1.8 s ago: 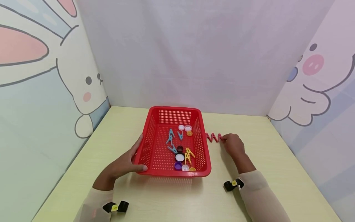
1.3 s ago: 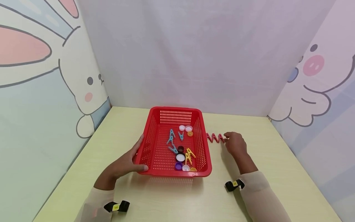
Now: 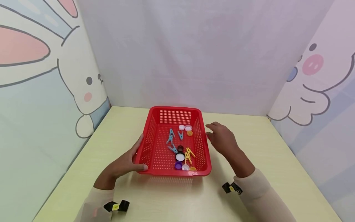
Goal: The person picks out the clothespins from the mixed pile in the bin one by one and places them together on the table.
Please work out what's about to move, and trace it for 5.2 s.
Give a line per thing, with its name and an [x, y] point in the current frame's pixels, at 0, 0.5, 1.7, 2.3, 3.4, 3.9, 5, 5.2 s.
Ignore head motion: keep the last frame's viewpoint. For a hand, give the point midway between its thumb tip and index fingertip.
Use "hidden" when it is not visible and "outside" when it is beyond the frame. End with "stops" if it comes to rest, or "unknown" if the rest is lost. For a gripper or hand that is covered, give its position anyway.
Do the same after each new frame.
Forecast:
yellow clothespin: [190, 152] [190, 152] hidden hidden hidden [186, 132] [206, 123] [211, 125]
right hand: [207, 131] [194, 138] [188, 157] [189, 160] [190, 156] [191, 146] [207, 129] [213, 130]

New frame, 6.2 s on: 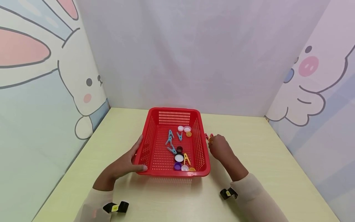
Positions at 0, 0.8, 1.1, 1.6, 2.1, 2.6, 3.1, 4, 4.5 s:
right hand: [210, 146] [206, 150] [206, 150] [206, 152] [206, 152] [206, 150] [210, 145] [198, 134] [192, 138]

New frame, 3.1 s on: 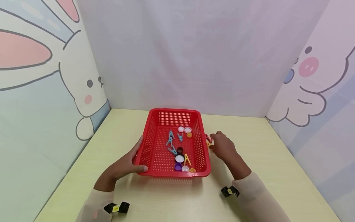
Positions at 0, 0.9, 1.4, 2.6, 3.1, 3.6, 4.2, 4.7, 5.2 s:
yellow clothespin: [187, 160] [187, 160] [187, 160] hidden hidden hidden [185, 148] [189, 136] [202, 126]
right hand: [210, 145] [199, 135] [193, 139] [188, 169] [188, 169] [186, 165] [187, 157] [191, 143] [203, 132]

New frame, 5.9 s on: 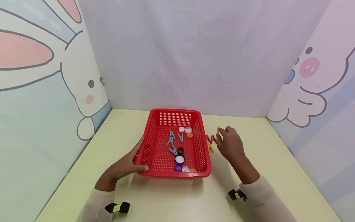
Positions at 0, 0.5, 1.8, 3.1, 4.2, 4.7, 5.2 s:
yellow clothespin: [218, 129] [218, 138] [216, 147] stops
right hand: [219, 134] [219, 144] [216, 153] [218, 153] [210, 136] [194, 140] [182, 150]

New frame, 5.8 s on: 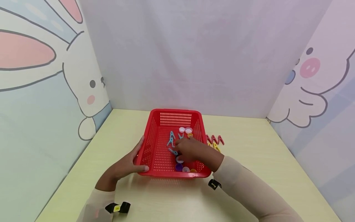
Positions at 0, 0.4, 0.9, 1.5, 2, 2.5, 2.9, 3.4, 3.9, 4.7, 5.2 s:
light blue clothespin: [173, 151] [173, 151] [171, 150] [169, 148] [168, 147] [171, 151] [168, 149] [171, 144] [177, 140] [189, 133] [203, 132]
right hand: [175, 159] [172, 160] [170, 162] [170, 163] [169, 160] [168, 157] [167, 155] [171, 149] [177, 150] [191, 141] [205, 139]

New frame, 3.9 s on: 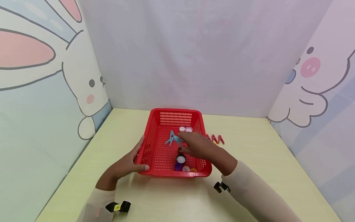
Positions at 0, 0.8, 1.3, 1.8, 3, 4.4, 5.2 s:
light blue clothespin: [178, 140] [191, 134] [204, 133] [221, 135] [223, 145] stops
right hand: [178, 150] [192, 141] [206, 139] [222, 138] [224, 149] stops

